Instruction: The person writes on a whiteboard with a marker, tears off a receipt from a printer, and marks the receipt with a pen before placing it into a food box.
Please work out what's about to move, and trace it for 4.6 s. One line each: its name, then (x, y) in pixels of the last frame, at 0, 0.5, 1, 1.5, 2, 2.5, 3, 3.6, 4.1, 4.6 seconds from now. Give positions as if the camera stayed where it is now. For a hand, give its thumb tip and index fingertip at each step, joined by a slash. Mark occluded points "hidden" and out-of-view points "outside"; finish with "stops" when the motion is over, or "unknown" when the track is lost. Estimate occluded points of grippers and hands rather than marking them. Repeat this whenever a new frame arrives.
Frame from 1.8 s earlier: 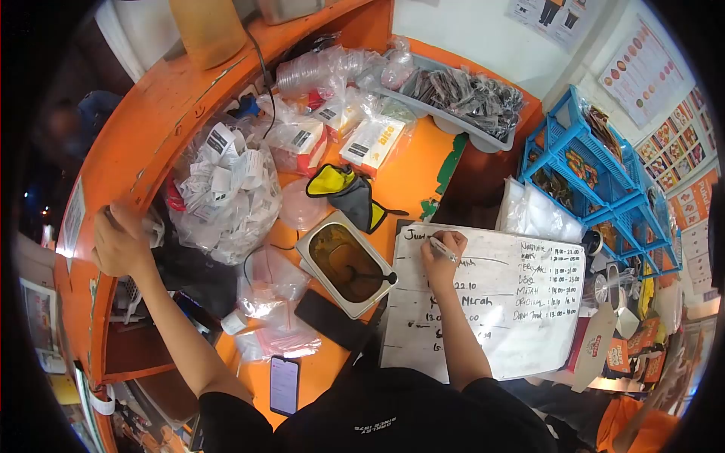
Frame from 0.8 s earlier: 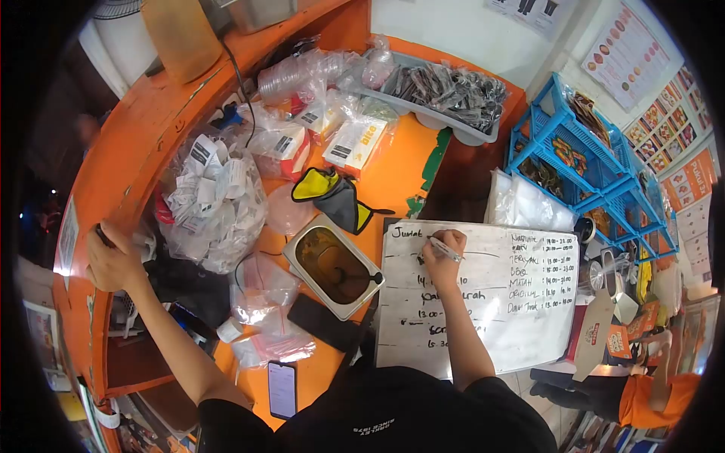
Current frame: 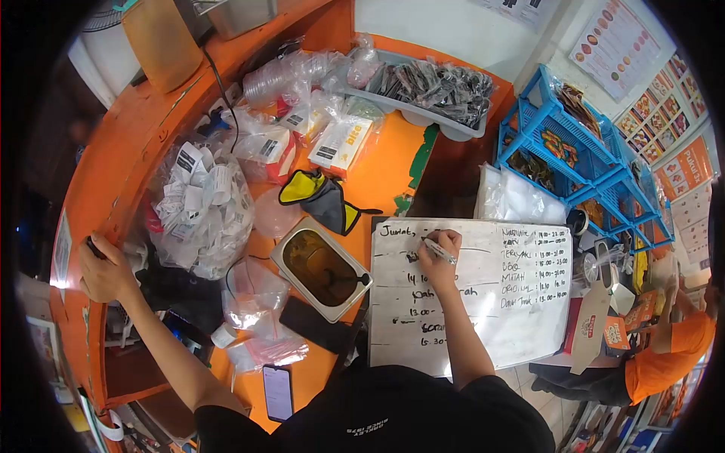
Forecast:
white-barrelled whiteboard marker: (438, 251) (437, 254) (449, 254) (455, 250) (463, 252) (473, 249) (476, 250) (533, 291) (555, 329) (557, 348)
black marker cap: (95, 248) (94, 249) (94, 248) (95, 249) (94, 248) (95, 249) (95, 248) (91, 277) (493, 330) (536, 350)
left hand: (92, 228)/(87, 234) (91, 228)/(88, 236) (91, 227)/(88, 234) (92, 227)/(89, 235) (91, 228)/(89, 237) (91, 228)/(87, 235) (92, 228)/(88, 236) (99, 254)/(103, 252) (494, 335)/(499, 327) (545, 338)/(541, 339)
right hand: (423, 243)/(429, 238) (423, 247)/(428, 243) (433, 246)/(439, 243) (441, 243)/(447, 240) (448, 245)/(454, 242) (459, 242)/(465, 239) (464, 241)/(468, 238) (523, 271)/(525, 274) (556, 316)/(542, 318) (550, 336)/(542, 341)

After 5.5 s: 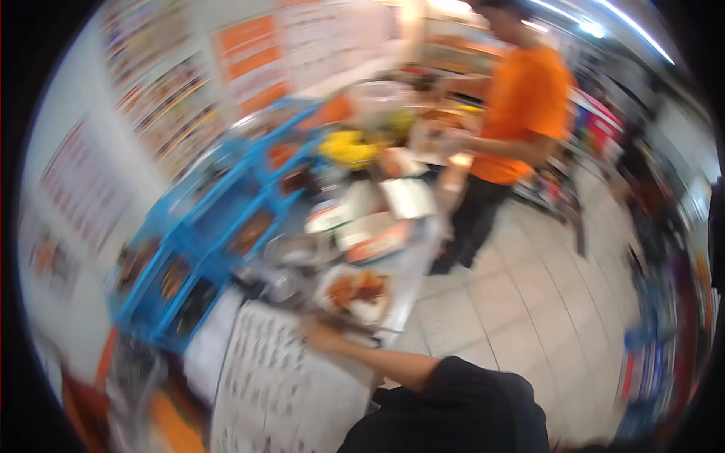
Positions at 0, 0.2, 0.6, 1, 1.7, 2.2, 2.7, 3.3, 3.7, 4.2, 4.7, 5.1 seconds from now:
white-barrelled whiteboard marker: hidden hidden hidden hidden hidden outside outside outside outside outside (284, 433) (295, 435)
left hand: (269, 444)/(267, 444) (269, 401)/(265, 400) (270, 393)/(264, 391) (265, 395)/(259, 391) (254, 419)/(244, 413) outside outside outside outside outside outside outside
right hand: (298, 327)/(307, 319) (296, 324)/(312, 317) (292, 328)/(306, 318) (293, 333)/(307, 321) (296, 337)/(306, 323) (286, 346)/(279, 327) (272, 346)/(256, 329) (263, 354)/(247, 341) (261, 360)/(246, 344) (265, 382)/(248, 369) (277, 451)/(291, 447) (280, 443)/(294, 443)

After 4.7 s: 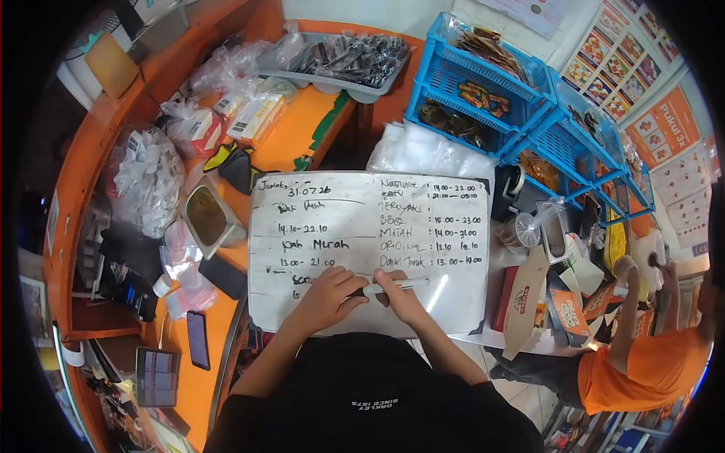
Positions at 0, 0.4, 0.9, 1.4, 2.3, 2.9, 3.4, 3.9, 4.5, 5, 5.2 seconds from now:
white-barrelled whiteboard marker: (399, 285) (401, 299) (470, 217) (458, 215) (461, 217) (467, 218) (472, 218) (464, 221) (492, 216) (485, 216) (486, 215)
black marker cap: (358, 292) (356, 303) (221, 298) hidden hidden hidden hidden hidden hidden hidden hidden
left hand: (366, 298)/(361, 283) (349, 306)/(345, 303) (225, 296)/(231, 295) stops
right hand: (367, 278)/(375, 291) (388, 285)/(386, 297) (457, 200)/(455, 201) (438, 211)/(444, 207) (444, 212)/(449, 208) (449, 211)/(454, 209) (457, 211)/(462, 209) (448, 217)/(453, 213) (474, 208)/(479, 205) stops

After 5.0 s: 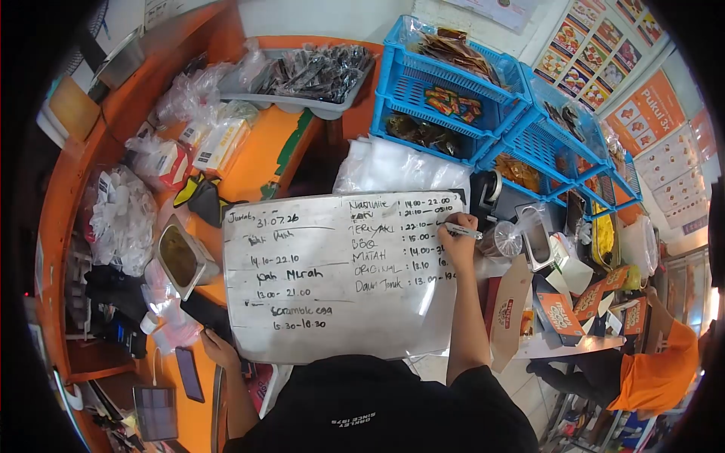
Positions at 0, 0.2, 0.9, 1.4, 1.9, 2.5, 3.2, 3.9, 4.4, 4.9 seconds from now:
white-barrelled whiteboard marker: (461, 230) (462, 229) (469, 231) (469, 230) (469, 254) (379, 314) (372, 310) (325, 285) (331, 284) (333, 284)
black marker cap: hidden hidden hidden hidden (235, 315) (341, 314) (342, 314) (306, 306) stops
left hand: (207, 327)/(210, 329) (207, 327)/(211, 329) (207, 326)/(211, 328) (207, 326)/(211, 329) (236, 316)/(237, 310) (340, 315)/(342, 307) (341, 311)/(345, 310) (309, 301)/(316, 308) stops
right hand: (442, 226)/(447, 220) (444, 223)/(449, 218) (450, 224)/(456, 219) (452, 224)/(458, 219) (445, 242)/(450, 241) (362, 303)/(351, 309) (355, 306)/(361, 318) (452, 252)/(461, 229) (411, 262)/(413, 236) (430, 259)/(437, 234)

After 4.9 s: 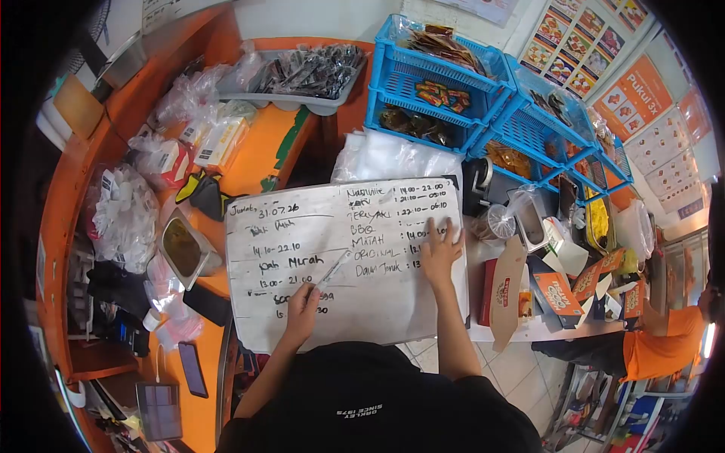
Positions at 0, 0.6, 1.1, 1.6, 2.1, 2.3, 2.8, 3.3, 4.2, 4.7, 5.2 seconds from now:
white-barrelled whiteboard marker: (333, 268) (330, 268) (333, 264) (343, 264) (358, 275) (403, 318) (452, 240) (434, 223) (436, 224) stops
black marker cap: (312, 290) (308, 290) (312, 287) (322, 284) (332, 289) (366, 316) (212, 302) hidden hidden hidden hidden
left hand: (316, 287)/(320, 294) (313, 286)/(318, 291) (315, 283)/(321, 290) (328, 280)/(333, 287) (340, 286)/(342, 290) (373, 314)/(369, 311) (207, 296)/(218, 306) (219, 309)/(226, 319) (221, 308)/(226, 319) unknown
right hand: (426, 242)/(431, 218) (428, 245)/(420, 228) (374, 274)/(378, 274) (441, 371)/(446, 378) (434, 380)/(444, 363) (384, 326)/(395, 332) (439, 219)/(433, 224) (412, 220)/(418, 217) (418, 219)/(423, 215) (419, 220)/(424, 216) (424, 218)/(431, 215)

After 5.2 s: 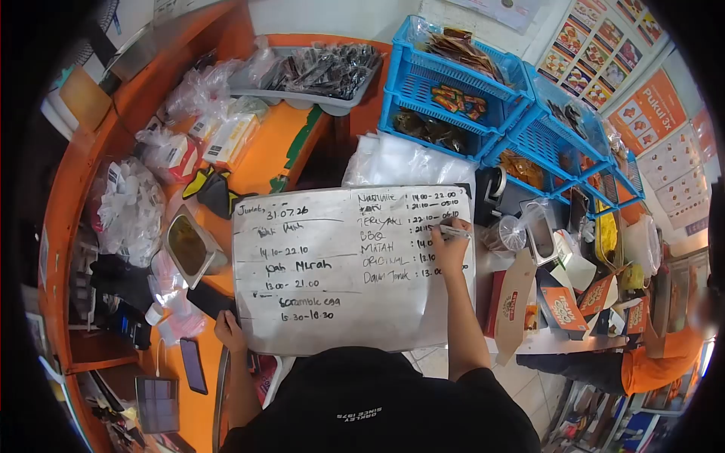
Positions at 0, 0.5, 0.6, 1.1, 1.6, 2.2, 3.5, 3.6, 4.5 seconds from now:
white-barrelled whiteboard marker: (453, 232) (450, 238) (447, 237) (467, 234) (467, 231) (473, 230) (489, 232) (480, 236) (235, 322)
black marker cap: hidden hidden hidden hidden hidden hidden (248, 303) (265, 293) hidden
left hand: (226, 307)/(231, 319) (227, 307)/(231, 319) (226, 307)/(231, 319) (226, 307)/(232, 319) (227, 307)/(231, 317) (227, 307)/(231, 318) (240, 297)/(250, 304) (255, 286)/(269, 289) (238, 338)/(238, 334)
right hand: (435, 226)/(442, 223) (430, 232)/(436, 230) (427, 233)/(433, 230) (445, 227)/(450, 225) (449, 225)/(456, 223) (454, 224)/(461, 221) (472, 220)/(476, 222) (459, 222)/(466, 222) (350, 322)/(356, 318)

